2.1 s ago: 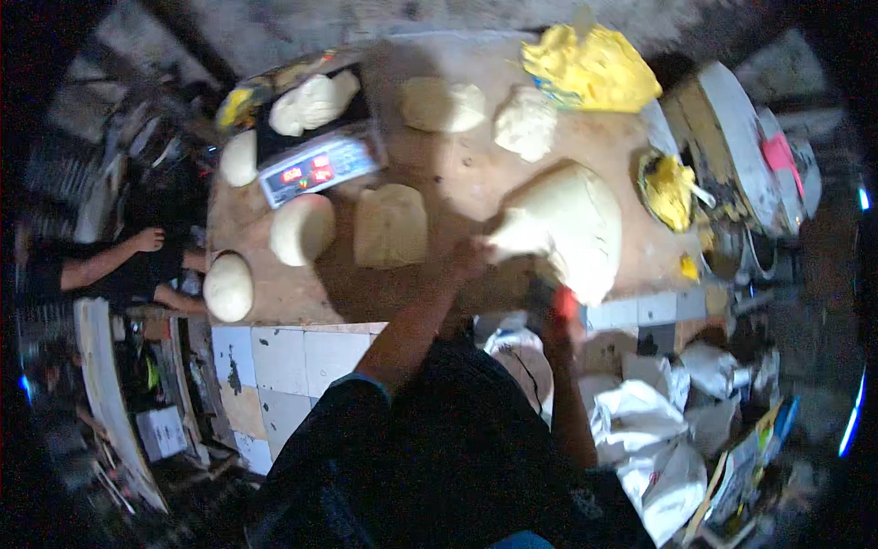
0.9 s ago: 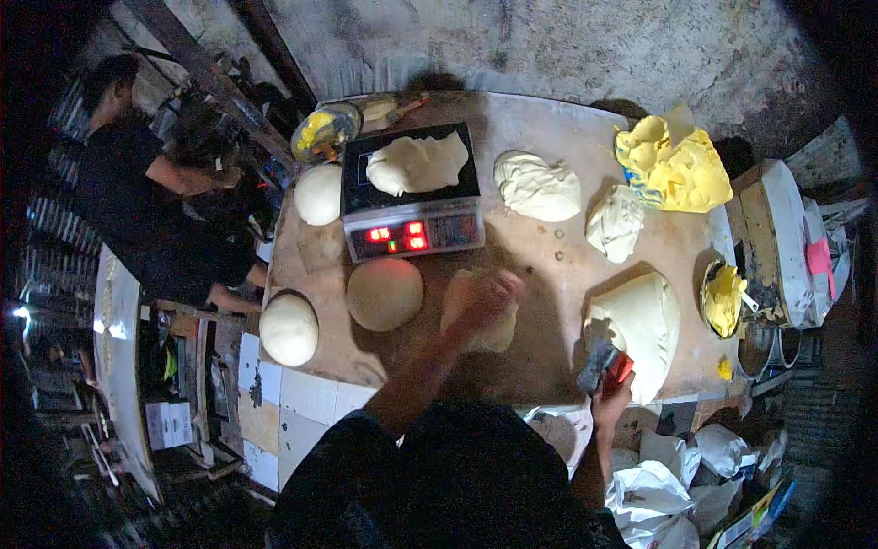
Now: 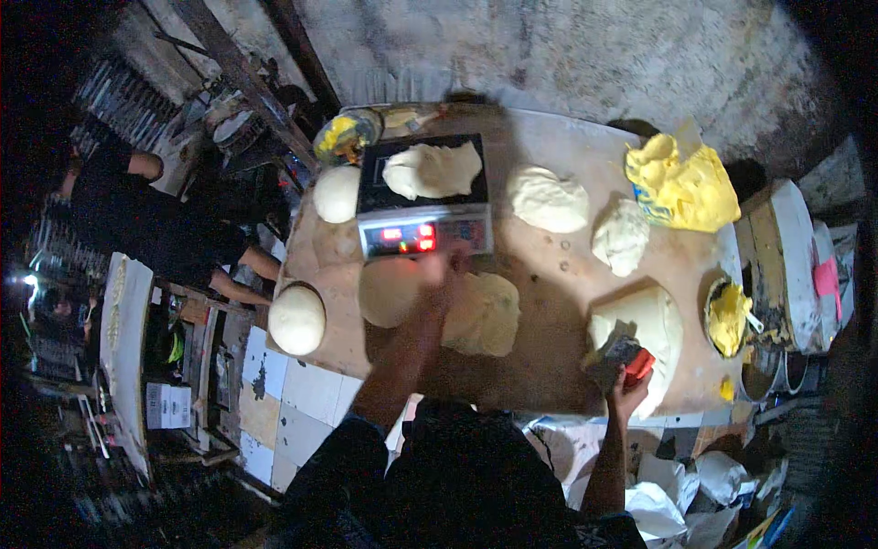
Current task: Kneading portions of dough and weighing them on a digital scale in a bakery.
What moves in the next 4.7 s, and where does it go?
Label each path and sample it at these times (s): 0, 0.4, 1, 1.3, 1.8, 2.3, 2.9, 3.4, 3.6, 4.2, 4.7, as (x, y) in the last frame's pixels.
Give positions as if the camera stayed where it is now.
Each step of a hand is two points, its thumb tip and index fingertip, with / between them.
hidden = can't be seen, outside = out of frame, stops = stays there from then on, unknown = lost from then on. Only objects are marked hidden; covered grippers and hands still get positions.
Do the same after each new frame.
dough scraper with red handle: (624, 361) (500, 218) (482, 227) (663, 364) (660, 436) (590, 373) (590, 373) (590, 373) (590, 373) (585, 363) (569, 386)
folded dough portion: (432, 169) (432, 169) (432, 169) (432, 169) (432, 169) (432, 169) (492, 161) (607, 275) (580, 279) (572, 277) (583, 275)
left hand: (462, 252)/(465, 247) (441, 178)/(430, 178) (385, 149)/(380, 140) (630, 327)/(626, 270) (530, 363)/(533, 357) (415, 193)/(408, 183) (461, 211)/(458, 181) (509, 219)/(503, 193) (557, 294)/(545, 269) (585, 265)/(575, 269) (580, 243)/(579, 244)
right hand: (624, 365)/(640, 359) (496, 248)/(505, 239) (481, 240)/(487, 227) (659, 365)/(678, 372) (660, 435)/(682, 445) (554, 277)/(562, 266) (516, 163)/(520, 149) (620, 295)/(628, 270) (586, 293)/(594, 288) (588, 360)/(620, 346) (564, 397)/(589, 385)

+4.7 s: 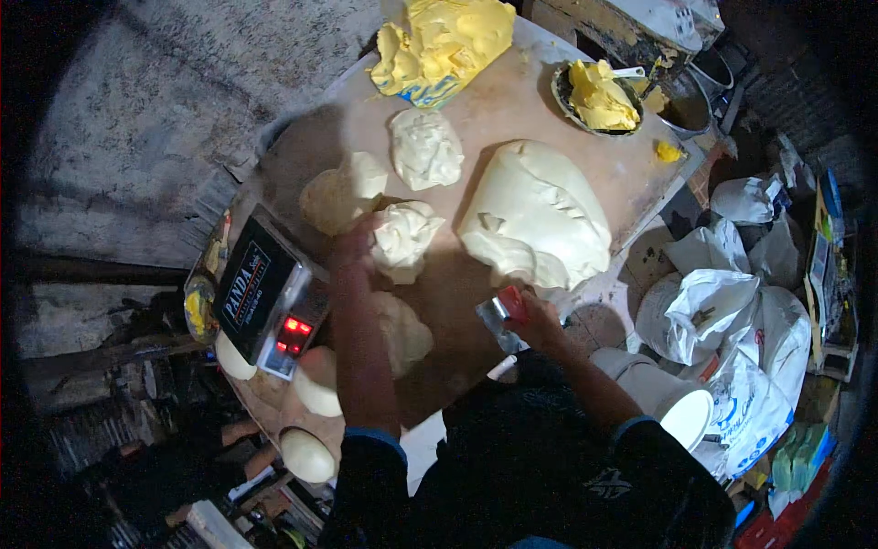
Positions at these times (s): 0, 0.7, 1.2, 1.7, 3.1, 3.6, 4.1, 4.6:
dough scraper with red handle: (503, 314) (652, 224) (530, 247) (533, 247) (553, 287) (587, 289) (524, 251) (304, 287)
large dough mass: (535, 215) (530, 211) (519, 224) (517, 213) stops
smooth dough portion: hidden hidden (516, 315) (503, 303) (236, 292) stops
left hand: (373, 218)/(378, 216) (600, 244)/(596, 229) (508, 378)/(501, 367) (532, 295)/(501, 260) (241, 287)/(221, 271) (462, 260)/(455, 259) (387, 294)/(386, 285) (238, 256)/(228, 254)
right hand: (508, 328)/(518, 296) (652, 244)/(662, 216) (552, 256)/(555, 234) (563, 252)/(546, 236) (553, 299)/(557, 278) (577, 303)/(591, 277) (523, 260)/(533, 236) (311, 289)/(308, 260)

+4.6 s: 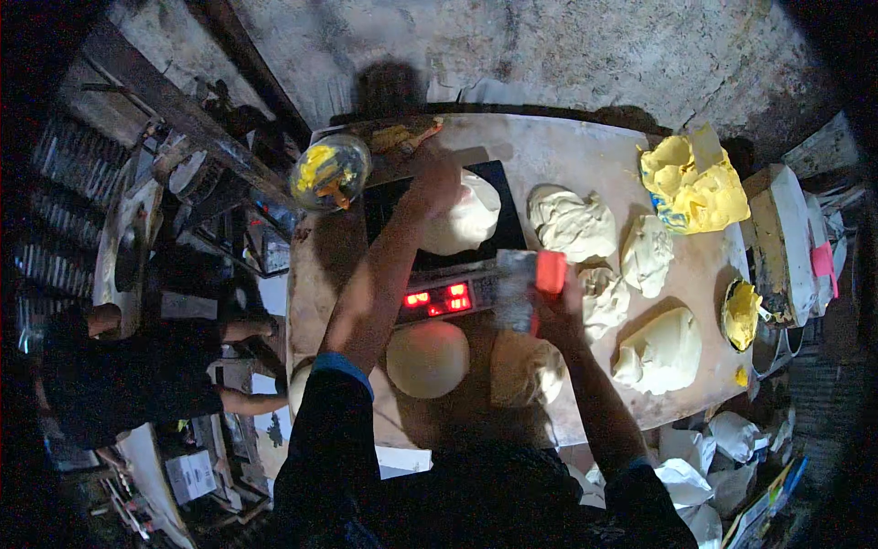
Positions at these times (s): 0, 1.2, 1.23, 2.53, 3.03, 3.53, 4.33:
dough scraper with red handle: (531, 284) (681, 385) (693, 399) (460, 197) (606, 326) (708, 444) (642, 409)
left hand: (464, 183)/(452, 169) (658, 368)/(661, 345) (658, 388)/(662, 365) (405, 210)/(402, 213) (568, 321)/(551, 254) (599, 417)/(601, 402) (475, 377)/(469, 369)
right hand: (535, 292)/(552, 267) (674, 388)/(684, 380) (690, 402)/(699, 393) (454, 208)/(467, 189) (602, 348)/(614, 334) (714, 441)/(719, 441) (564, 427)/(559, 420)

